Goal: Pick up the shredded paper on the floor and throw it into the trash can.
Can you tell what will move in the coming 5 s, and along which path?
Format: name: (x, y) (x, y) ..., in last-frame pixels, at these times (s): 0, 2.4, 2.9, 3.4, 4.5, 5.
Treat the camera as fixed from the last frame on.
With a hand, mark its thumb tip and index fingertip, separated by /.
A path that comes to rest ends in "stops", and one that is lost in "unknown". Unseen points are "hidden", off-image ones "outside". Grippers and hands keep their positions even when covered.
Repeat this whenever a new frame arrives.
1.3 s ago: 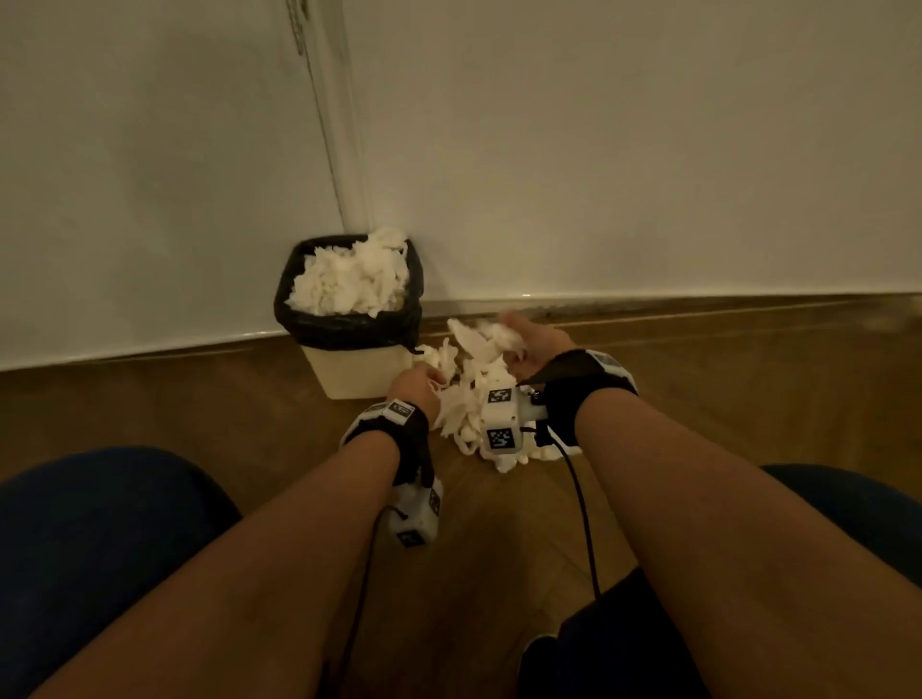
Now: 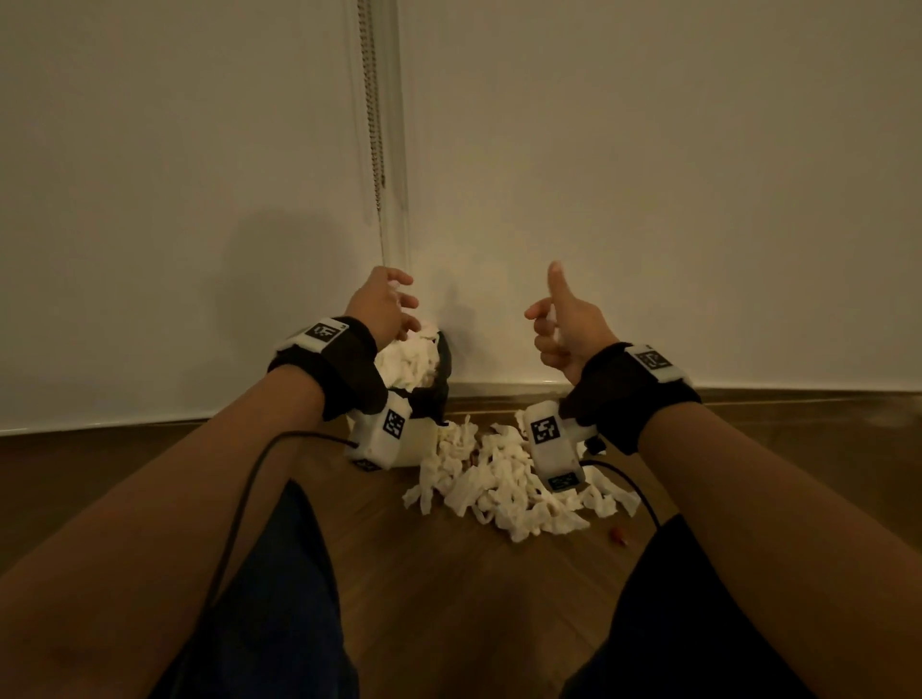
white shredded paper clump: hidden hidden hidden (452, 478) (441, 480) (424, 472)
white shredded paper strip: hidden hidden hidden (487, 496) (476, 487) (488, 465)
left hand: (385, 298)/(408, 288) (403, 375)/(394, 361) (451, 418)/(451, 421) (422, 481)/(429, 467) (430, 485)/(427, 488) (410, 466)/(410, 485)
right hand: (548, 264)/(527, 313) (417, 382)/(414, 373) (484, 402)/(482, 405) (479, 459)/(476, 454) (480, 466)/(475, 462) (499, 457)/(495, 467)

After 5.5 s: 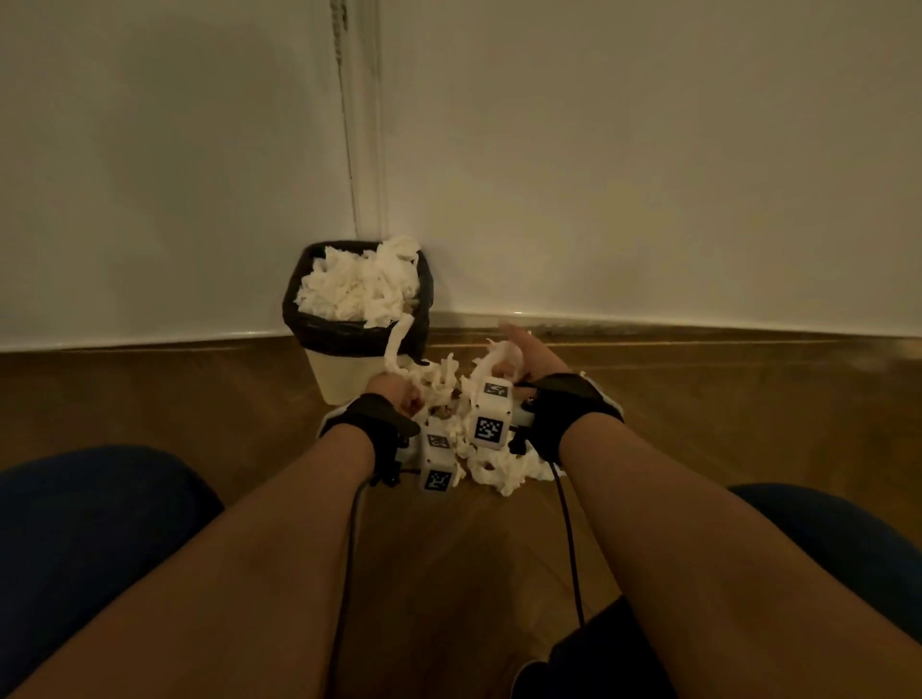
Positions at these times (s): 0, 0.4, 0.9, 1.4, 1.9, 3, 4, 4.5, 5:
white shredded paper clump: (406, 363) (422, 247) (426, 214) (458, 189) (447, 181) (355, 221) (361, 288) hidden hidden
white shredded paper strip: (496, 362) (534, 278) (622, 220) (603, 216) (661, 202) (430, 232) (384, 305) hidden hidden
left hand: (415, 390)/(423, 384) (443, 245)/(456, 274) (402, 213)/(435, 193) (434, 194)/(463, 170) (418, 182)/(453, 153) (337, 222)/(340, 232) (377, 293)/(362, 312) (350, 308)/(347, 312) (370, 296)/(339, 285)
right hand: (499, 322)/(494, 351) (552, 242)/(543, 239) (623, 216)/(621, 146) (606, 230)/(601, 172) (659, 207)/(685, 170) (430, 239)/(434, 221) (387, 288)/(394, 287) (362, 331)/(368, 319) (368, 310)/(376, 317)

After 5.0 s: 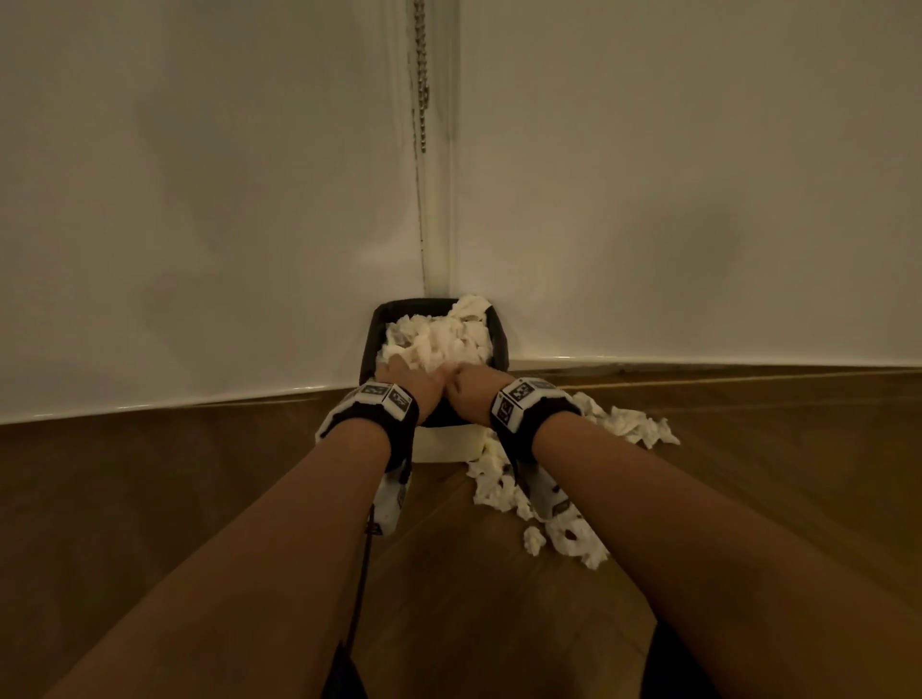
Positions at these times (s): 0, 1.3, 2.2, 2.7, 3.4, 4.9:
small white paper wad: (533, 540) hidden hidden (545, 566) (564, 567) (443, 353)
left hand: (447, 369)/(413, 353) (634, 477)/(637, 467) (550, 549)/(543, 520) (543, 565)/(540, 559) (562, 569)/(563, 566) (455, 366)/(451, 347)
right hand: (445, 383)/(450, 384) (778, 523)/(766, 513) (685, 557)/(690, 538) (688, 568)/(684, 550) (695, 567)/(690, 559) (508, 364)/(510, 356)

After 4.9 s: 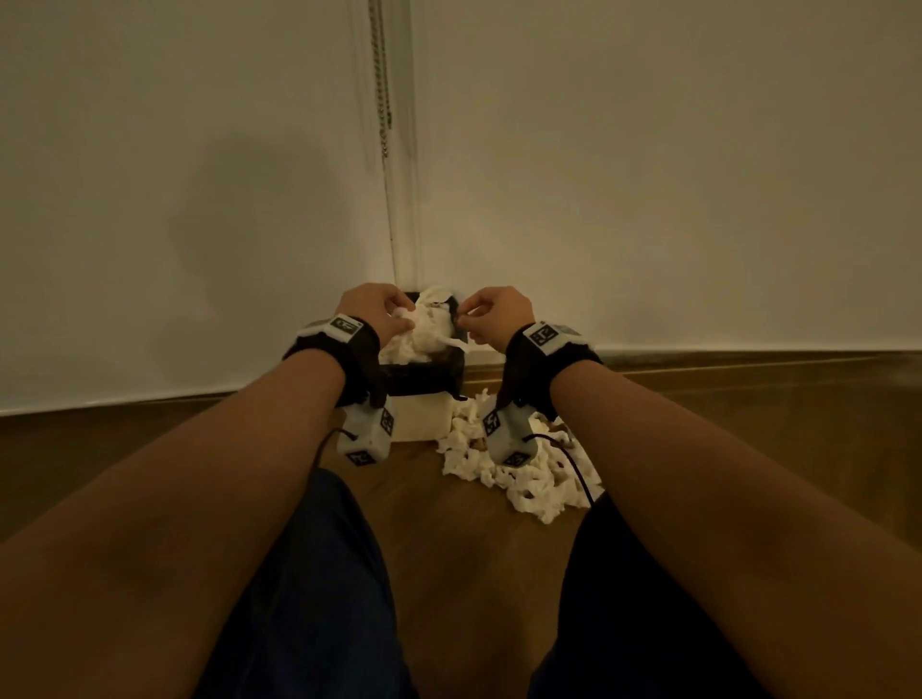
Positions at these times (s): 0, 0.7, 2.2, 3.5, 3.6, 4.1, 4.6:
white shredded paper clump: hidden hidden (524, 446) (521, 466) (521, 469) (493, 462) (490, 445)
white shredded paper clump: hidden hidden (577, 458) (578, 474) (576, 476) (581, 468) (588, 427)
left hand: (413, 322)/(410, 309) (401, 362)/(393, 344) (535, 484)/(532, 468) (505, 473)/(504, 454) (503, 474)/(509, 456) (511, 468)/(476, 470) (492, 445)/(491, 437)
right hand: (456, 320)/(458, 316) (475, 333)/(459, 337) (585, 483)/(590, 465) (578, 495)/(590, 485) (580, 505)/(588, 501) (582, 442)/(589, 467) (602, 396)/(569, 421)

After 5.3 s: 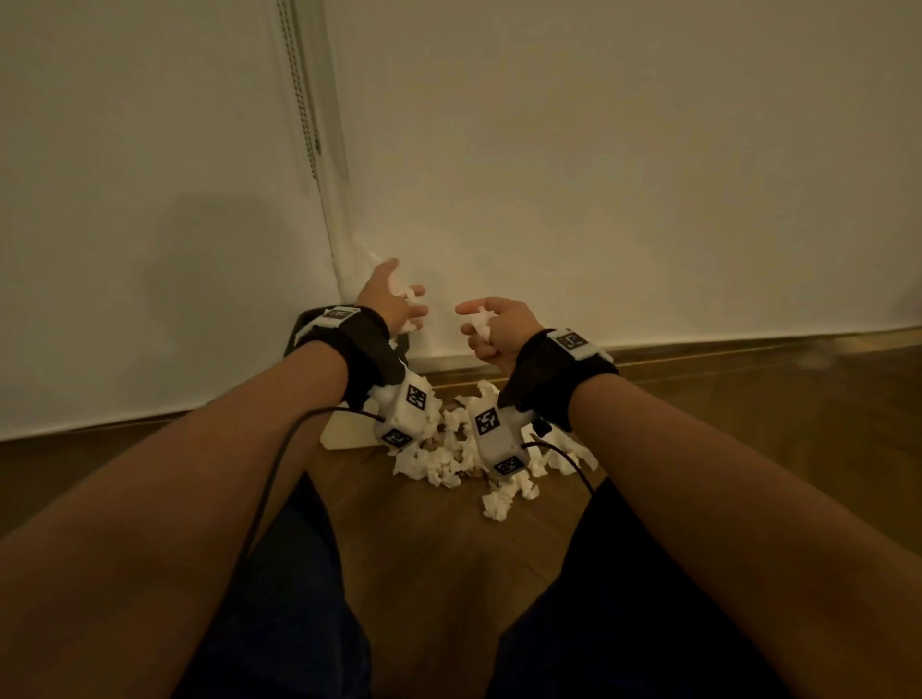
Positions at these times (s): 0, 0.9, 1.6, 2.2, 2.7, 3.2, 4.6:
white shredded paper clump: (405, 300) (337, 303) (310, 309) (327, 326) (330, 327) hidden hidden
white shredded paper clump: (480, 324) (409, 351) (405, 341) (378, 333) (358, 339) hidden hidden
left hand: (412, 282)/(419, 280) (333, 308)/(333, 292) (306, 308)/(305, 309) (325, 331)/(320, 329) (342, 349)/(337, 337) (338, 328)/(336, 325) (449, 434)/(454, 435)
right hand: (492, 336)/(462, 320) (419, 342)/(419, 343) (403, 337)/(411, 329) (382, 332)/(379, 331) (342, 369)/(348, 331) (351, 341)/(357, 328) (518, 438)/(520, 438)

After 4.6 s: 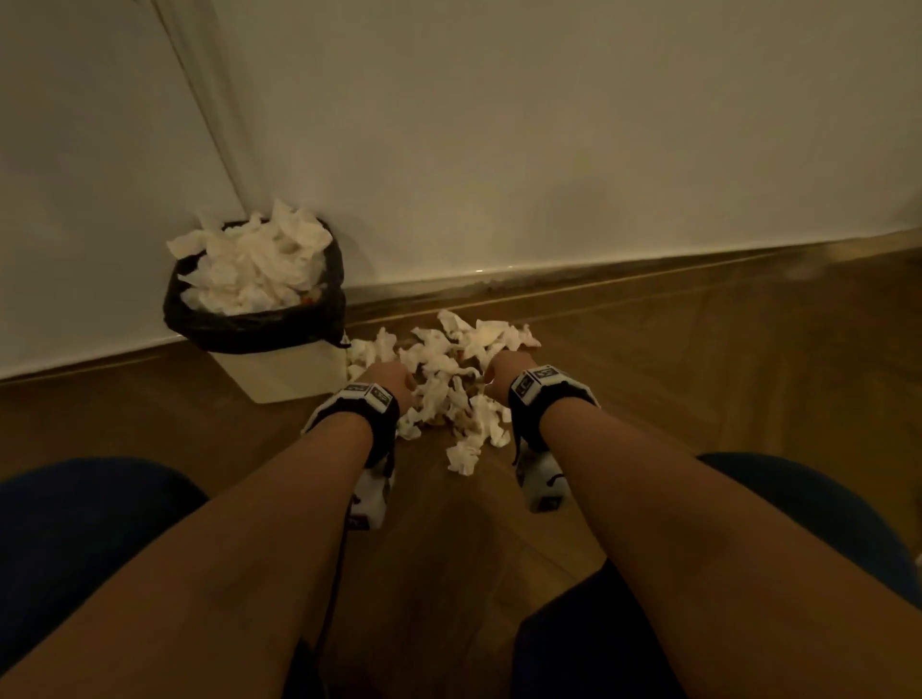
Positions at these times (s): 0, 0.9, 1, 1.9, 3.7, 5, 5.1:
white shredded paper clump: (415, 417) (415, 417) (415, 417) (396, 412) (330, 296) (225, 243) (218, 239)
crumpled white paper piece: (464, 455) (486, 428) (488, 425) (487, 409) (445, 290) (304, 276) (299, 277)
left hand: (402, 388)/(410, 386) (389, 423)/(383, 400) (395, 422)/(386, 399) (402, 422)/(380, 408) (326, 267)/(356, 267) unknown
right hand: (486, 388)/(489, 386) (455, 458)/(452, 460) (451, 444)/(451, 441) (475, 443)/(465, 422) (450, 280)/(425, 270) (316, 268)/(310, 269) (314, 280)/(315, 269)

